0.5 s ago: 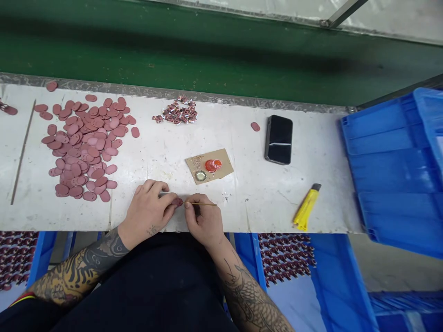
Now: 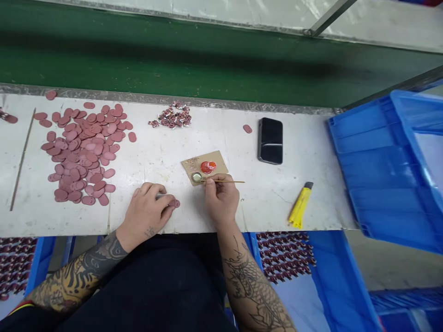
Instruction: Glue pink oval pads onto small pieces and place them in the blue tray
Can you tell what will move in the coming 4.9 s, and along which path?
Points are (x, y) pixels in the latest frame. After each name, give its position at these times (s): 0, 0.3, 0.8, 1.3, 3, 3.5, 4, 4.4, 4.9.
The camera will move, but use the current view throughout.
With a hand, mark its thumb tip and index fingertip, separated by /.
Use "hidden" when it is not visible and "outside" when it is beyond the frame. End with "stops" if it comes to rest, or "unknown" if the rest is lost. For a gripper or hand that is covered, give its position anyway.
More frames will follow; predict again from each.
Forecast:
thin wooden glue stick: (223, 182) (222, 181) (200, 207) (195, 206) hidden hidden hidden (239, 180) (239, 180)
pink oval pad: (175, 203) (175, 203) (175, 203) (174, 203) (175, 206) (166, 203) (154, 200) (178, 213) (206, 244)
small red and silver figure: hidden hidden hidden hidden (20, 71) (46, 85) (90, 110) (206, 228) (223, 255)
right hand: (208, 179)/(209, 179) (208, 181)/(209, 181) (186, 206)/(185, 209) (184, 206)/(183, 208) (70, 98)/(72, 92) (39, 92)/(40, 83) (92, 116)/(81, 116) (202, 225)/(204, 205) (218, 259)/(216, 236)

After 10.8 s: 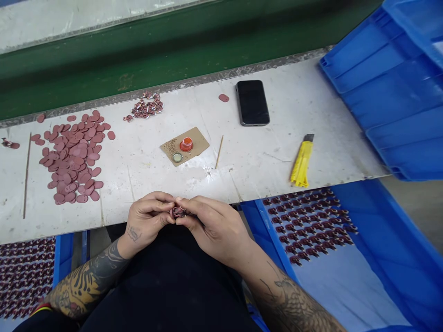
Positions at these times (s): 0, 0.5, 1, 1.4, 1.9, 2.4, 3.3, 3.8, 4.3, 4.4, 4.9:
pink oval pad: (173, 213) (173, 213) (173, 213) (173, 214) (172, 213) (167, 204) (179, 209) stops
small red and silver figure: (178, 212) (178, 212) (178, 212) (177, 213) (177, 212) (167, 195) (184, 198) (185, 201) (184, 201) (184, 200) (191, 208)
left hand: (176, 219)/(174, 207) (175, 218)/(174, 208) (175, 219)/(173, 208) (176, 221)/(173, 209) (174, 219)/(173, 207) (160, 194)/(169, 196) (173, 196)/(178, 211) (177, 200)/(182, 213) (177, 198)/(182, 211) (176, 198)/(182, 210) (183, 217)/(183, 201)
right hand: (180, 215)/(172, 202) (179, 216)/(172, 202) (179, 216)/(171, 202) (178, 216)/(171, 203) (179, 217)/(171, 205) (195, 215)/(191, 184) (189, 200)/(182, 202) (191, 203)/(184, 208) (190, 202)/(184, 207) (191, 202)/(183, 204) (198, 211)/(192, 211)

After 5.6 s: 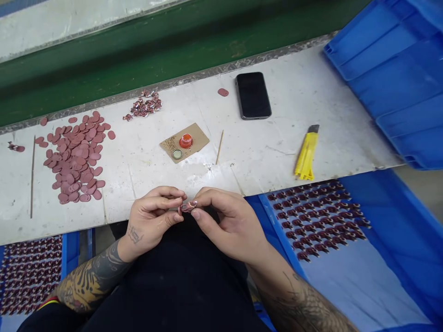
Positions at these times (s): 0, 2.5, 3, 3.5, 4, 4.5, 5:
thin wooden glue stick: (219, 148) (219, 148) (219, 148) (218, 146) (206, 173) (197, 153) (196, 164)
pink oval pad: hidden hidden hidden hidden (145, 167) (152, 182) (153, 180)

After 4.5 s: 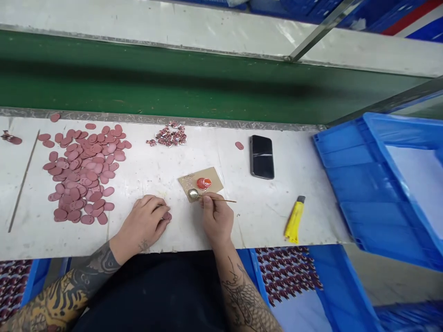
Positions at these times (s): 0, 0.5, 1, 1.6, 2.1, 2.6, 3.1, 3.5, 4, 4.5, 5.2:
thin wooden glue stick: (216, 198) (218, 213) (199, 215) (192, 214) (220, 195) (221, 200) (209, 215) (206, 215) (230, 200) (215, 191) (205, 215)
pink oval pad: (167, 217) (169, 215) (176, 217) (176, 215) (186, 221) (185, 220) (184, 217) stops
left hand: (166, 217)/(169, 211) (166, 217)/(169, 213) (172, 218)/(172, 215) (172, 218)/(173, 215) (183, 220)/(181, 220) (184, 221)/(183, 220) (182, 219)/(182, 217) (182, 219)/(182, 216) (182, 217)/(182, 216) (182, 218)/(182, 215) (179, 216)/(178, 215)
right hand: (206, 196)/(201, 196) (200, 209)/(196, 208) (186, 214)/(184, 213) (182, 214)/(178, 214) (207, 196)/(206, 195) (205, 200)/(204, 199) (196, 216)/(194, 216) (194, 216)/(191, 217) (210, 199)/(209, 200) (201, 192)/(201, 192) (192, 215)/(190, 215)

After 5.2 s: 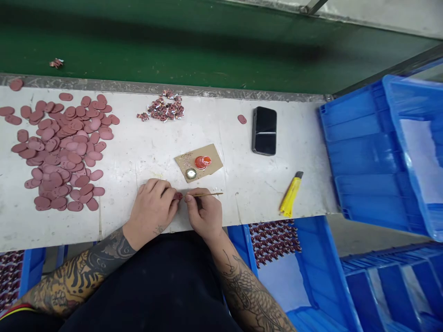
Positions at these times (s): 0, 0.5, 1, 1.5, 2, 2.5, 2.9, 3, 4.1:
thin wooden glue stick: (204, 195) (199, 195) (236, 173) stops
pink oval pad: (178, 196) (178, 196) (176, 200) (179, 203) (143, 184) (184, 222) (182, 231) (183, 232) (181, 235)
small red and silver figure: (57, 64) (57, 64) (57, 64) (57, 64) (114, 90) (199, 230) (204, 244) (205, 245) (194, 243)
left hand: (176, 198)/(175, 197) (175, 198)/(174, 197) (175, 198)/(172, 200) (175, 206)/(177, 205) (146, 182)/(149, 180) (185, 222)/(187, 216) (183, 236)/(181, 221) (182, 237)/(182, 222) (182, 238)/(180, 225)
right hand: (189, 196)/(187, 196) (186, 197)/(183, 198) (246, 170)/(240, 159) (109, 83)/(107, 77) (123, 98)/(125, 97) (194, 230)/(188, 209) (196, 240)/(196, 219) (196, 240)/(196, 221) (191, 240)/(187, 222)

